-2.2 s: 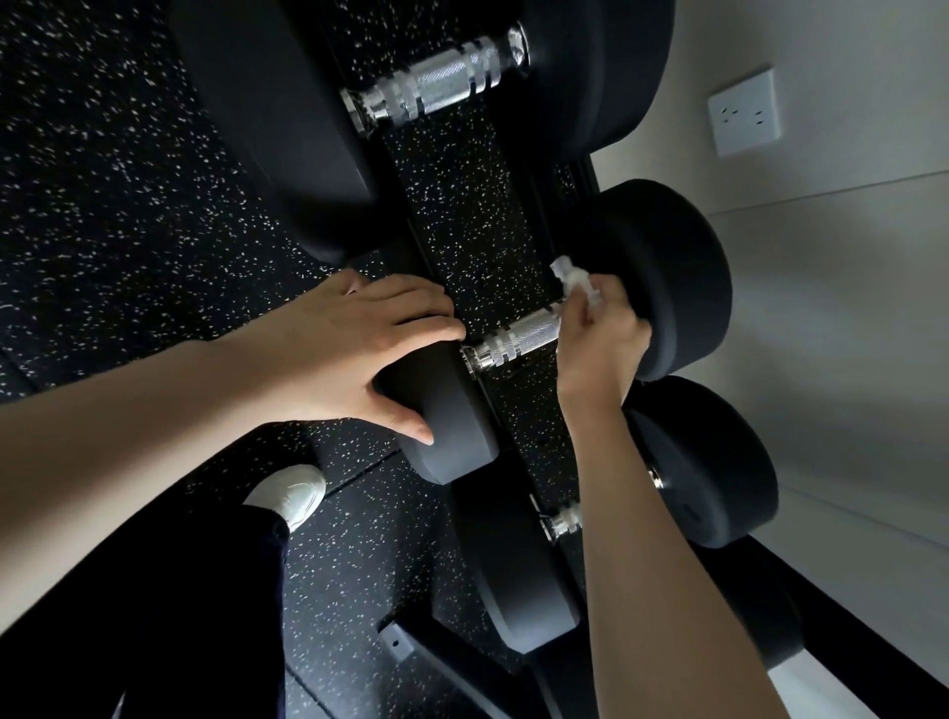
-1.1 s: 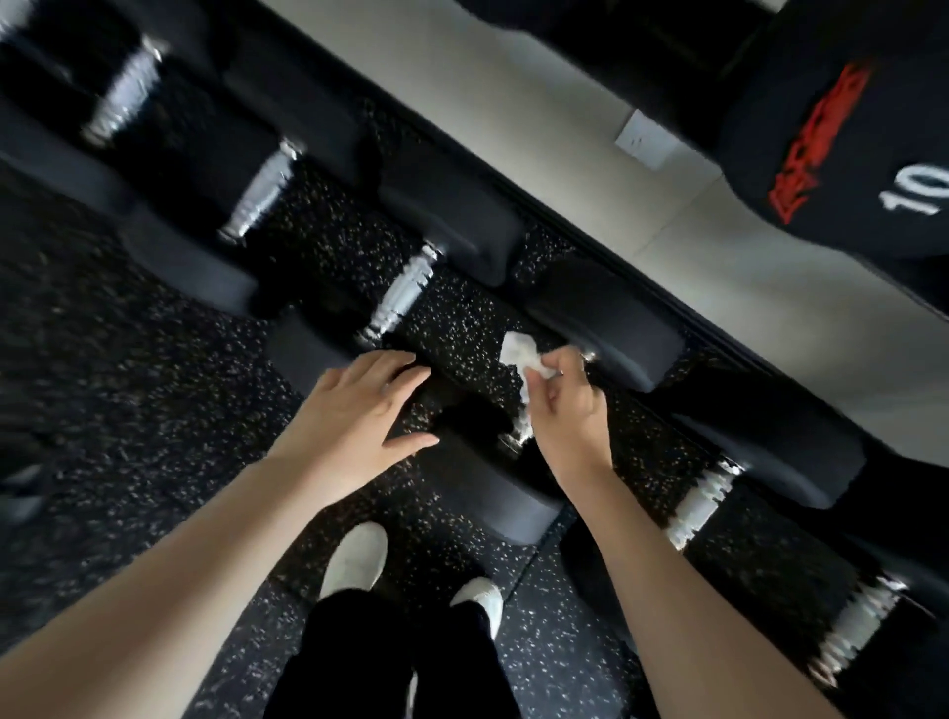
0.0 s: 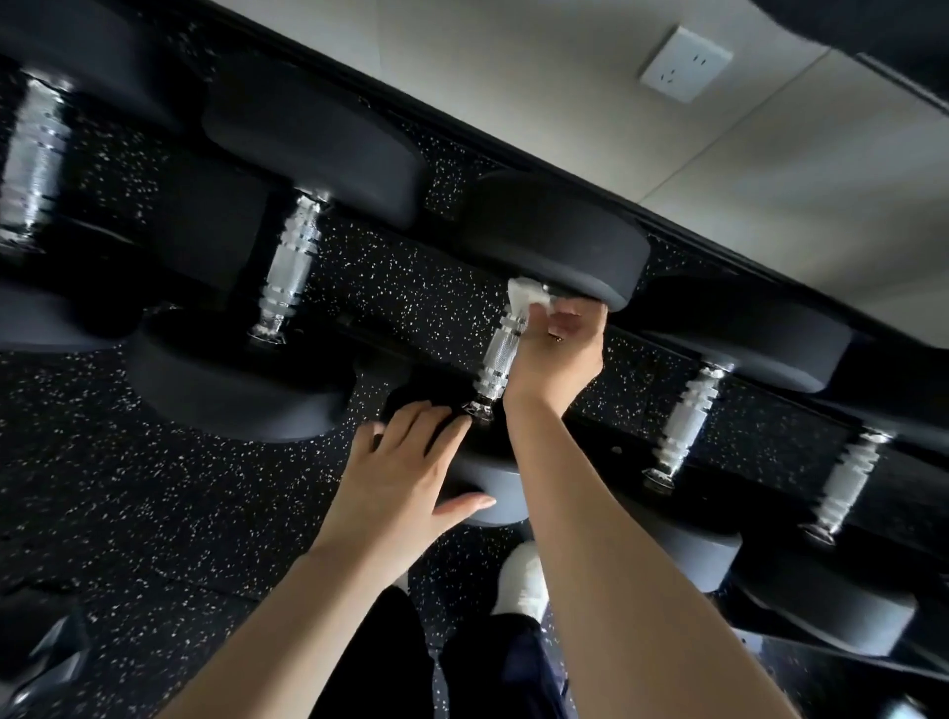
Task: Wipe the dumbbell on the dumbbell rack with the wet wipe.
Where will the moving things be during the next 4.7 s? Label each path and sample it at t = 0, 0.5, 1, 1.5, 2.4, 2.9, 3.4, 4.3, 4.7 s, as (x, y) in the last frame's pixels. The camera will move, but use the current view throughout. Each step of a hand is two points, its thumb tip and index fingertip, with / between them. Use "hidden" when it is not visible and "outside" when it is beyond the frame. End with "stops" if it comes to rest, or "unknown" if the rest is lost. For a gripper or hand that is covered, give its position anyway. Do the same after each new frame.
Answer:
white wet wipe: (526, 295) (522, 297) (526, 302) (511, 366) (514, 372) (532, 307) (532, 310) (523, 322) (511, 362)
right hand: (541, 308)/(553, 306) (520, 279)/(539, 298) (531, 294)/(537, 302) (506, 364)/(513, 365) (515, 370)/(527, 365) (531, 311)/(548, 313) (523, 318)/(544, 306) (528, 331)/(544, 333) (512, 363)/(532, 365)

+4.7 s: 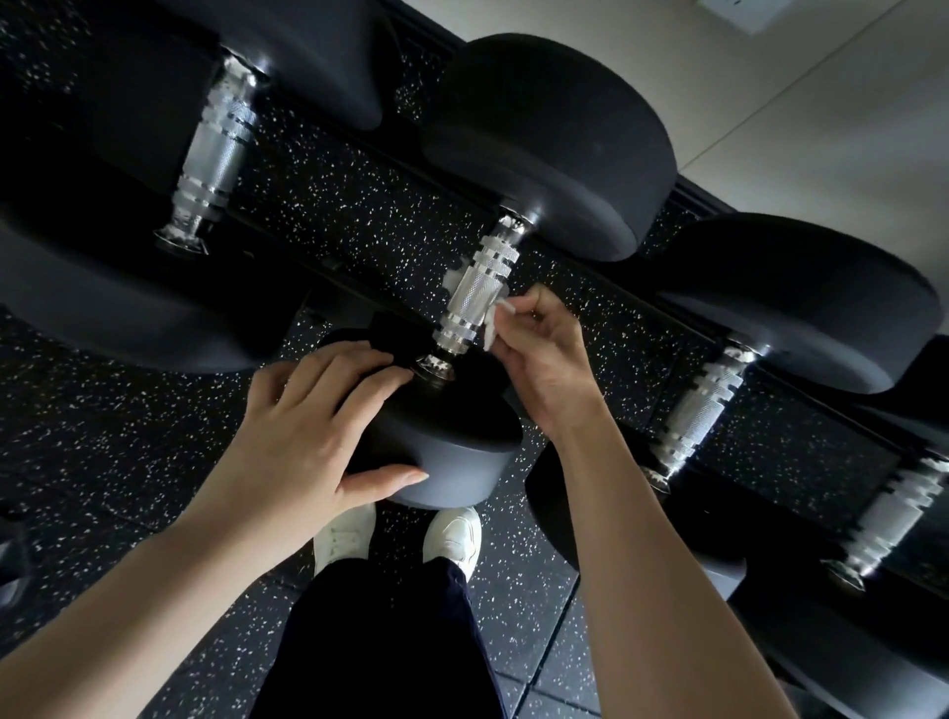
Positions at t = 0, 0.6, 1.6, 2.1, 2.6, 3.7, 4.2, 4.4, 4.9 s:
white wet wipe: (483, 311) (459, 373) (438, 347) (431, 356) (425, 340) (477, 214) (482, 234) (455, 263) (283, 186)
left hand: (418, 459)/(396, 375) (417, 460)/(395, 377) (405, 456)/(396, 360) (410, 451)/(395, 360) (409, 449)/(393, 360) (406, 450)/(390, 363) (405, 454)/(393, 367) (394, 455)/(378, 358) (188, 336)/(162, 251)
right hand: (485, 313)/(508, 317) (452, 375)/(469, 374) (413, 334)/(431, 337) (426, 357)/(418, 351) (410, 338)/(415, 336) (476, 211)/(484, 217) (487, 236)/(497, 232) (461, 269)/(468, 259) (299, 191)/(300, 174)

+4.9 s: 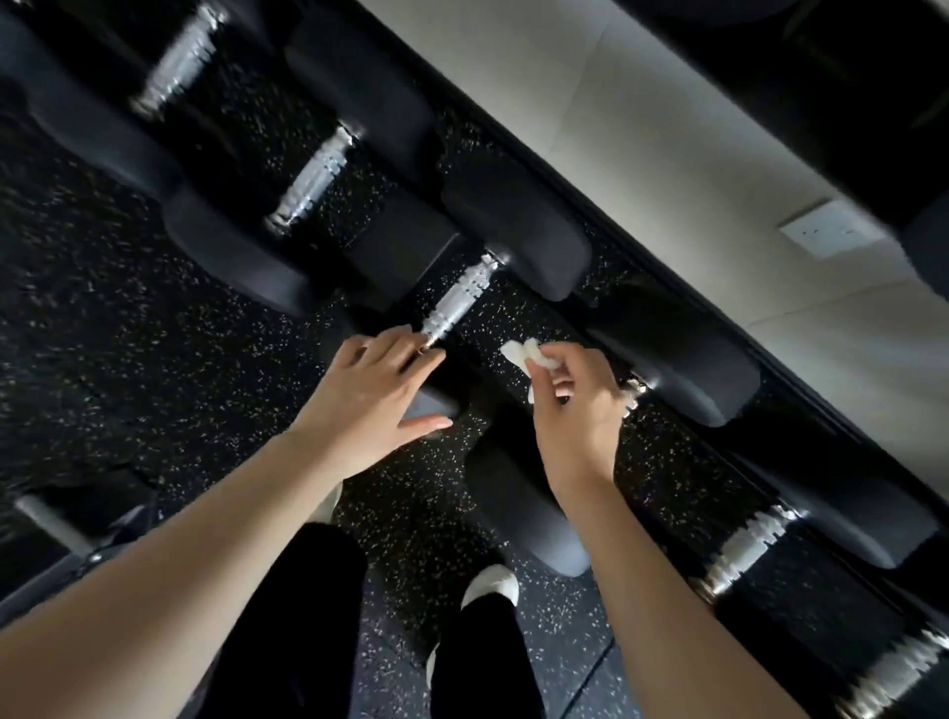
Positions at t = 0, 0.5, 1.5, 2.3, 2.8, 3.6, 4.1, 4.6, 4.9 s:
white wet wipe: (528, 357) (488, 262) (424, 339) (488, 282) (496, 276) (463, 311) (440, 343) (429, 331) (417, 324)
left hand: (441, 425)/(424, 362) (392, 397)/(393, 345) (388, 399)/(392, 348) (390, 397)/(391, 348) (390, 398)/(392, 343) (390, 399)/(390, 346) (389, 398)/(391, 346) (387, 400)/(395, 339) (371, 387)/(378, 325)
right hand: (537, 362)/(540, 354) (492, 268)/(499, 263) (428, 349)/(434, 343) (490, 296)/(496, 286) (492, 283)/(501, 286) (460, 314)/(474, 324) (435, 348)/(448, 346) (425, 337)/(427, 322) (409, 318)/(415, 318)

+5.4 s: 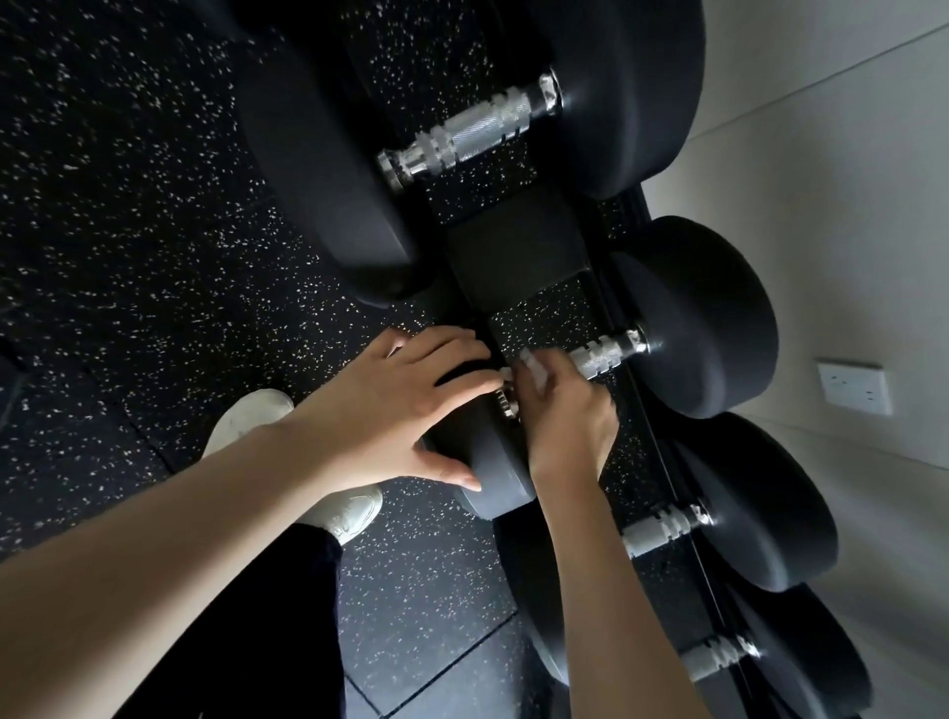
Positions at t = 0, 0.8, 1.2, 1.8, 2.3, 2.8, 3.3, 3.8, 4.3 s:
white wet wipe: (532, 369) (624, 344) (604, 382) (527, 241) (549, 102) (507, 111) (415, 164) (457, 159) (547, 117)
left hand: (479, 473)/(493, 372) (481, 471)/(492, 373) (495, 462)/(487, 360) (359, 272)/(372, 172) (351, 207)/(362, 142) (348, 210)/(356, 143) stops
right hand: (519, 355)/(532, 349) (627, 330)/(629, 341) (612, 375)/(620, 382) (530, 233)/(536, 243) (562, 102)/(569, 117) (516, 116)/(518, 119) (418, 168)/(425, 180) (462, 166)/(468, 169) (537, 129)/(552, 136)

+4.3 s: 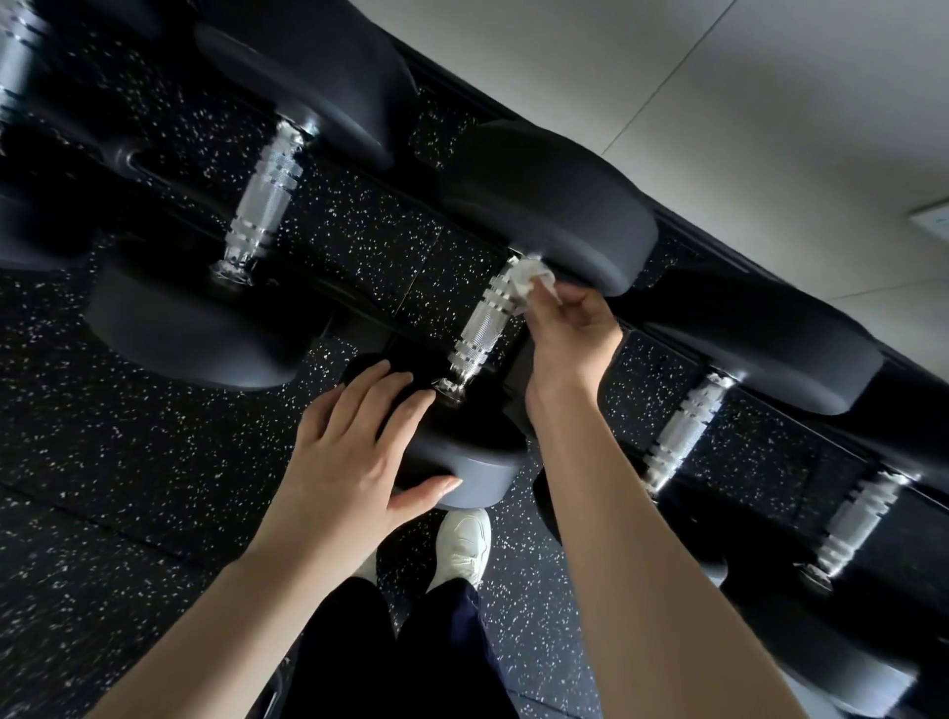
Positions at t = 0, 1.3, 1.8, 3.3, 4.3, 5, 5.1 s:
white wet wipe: (529, 277) (501, 321) (478, 376) (444, 358) (488, 269) (518, 297) (506, 299)
left hand: (447, 469)/(413, 403) (447, 470)/(414, 399) (447, 469)/(414, 400) (431, 469)/(395, 374) (432, 468)/(398, 380) (432, 473)/(392, 378) (413, 465)/(372, 369)
right hand: (527, 287)/(544, 291) (491, 324)/(500, 320) (465, 385)/(484, 372) (418, 357)/(430, 349) (479, 257)/(493, 251) (532, 296)/(539, 305) (518, 290)/(526, 297)

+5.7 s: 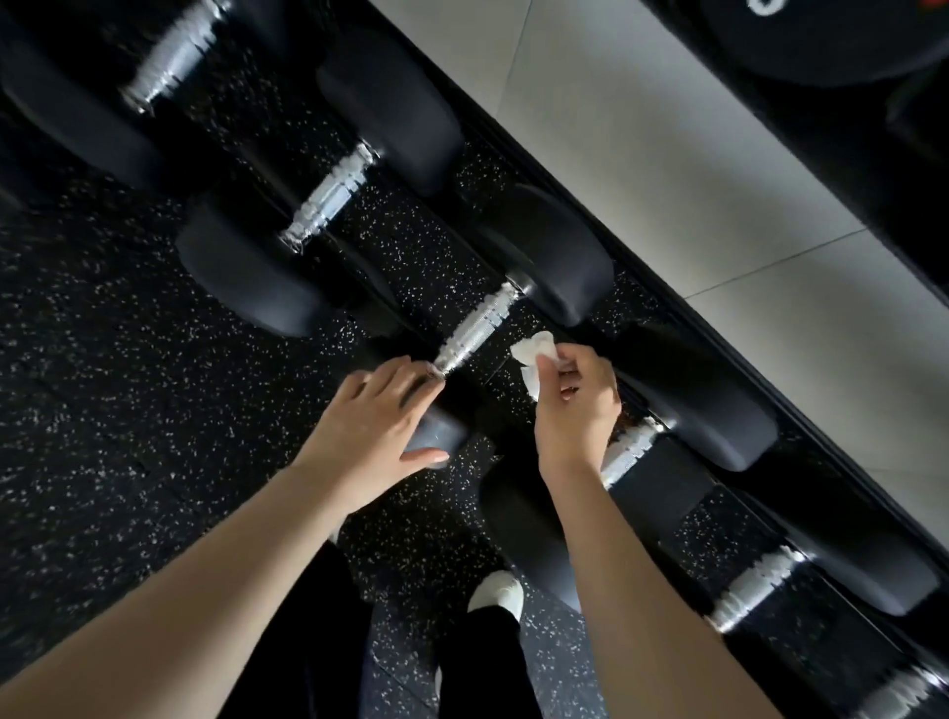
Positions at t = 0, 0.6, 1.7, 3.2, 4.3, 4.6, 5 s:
white wet wipe: (535, 359) (510, 291) (447, 370) (521, 304) (462, 363) (460, 375) (450, 369)
left hand: (437, 462)/(423, 388) (400, 436)/(410, 373) stops
right hand: (545, 358)/(544, 354) (514, 296)/(518, 294) (451, 383)/(453, 382) (512, 295)/(521, 307) (454, 382)/(464, 369) (446, 388)/(461, 373) (442, 376)/(445, 358)

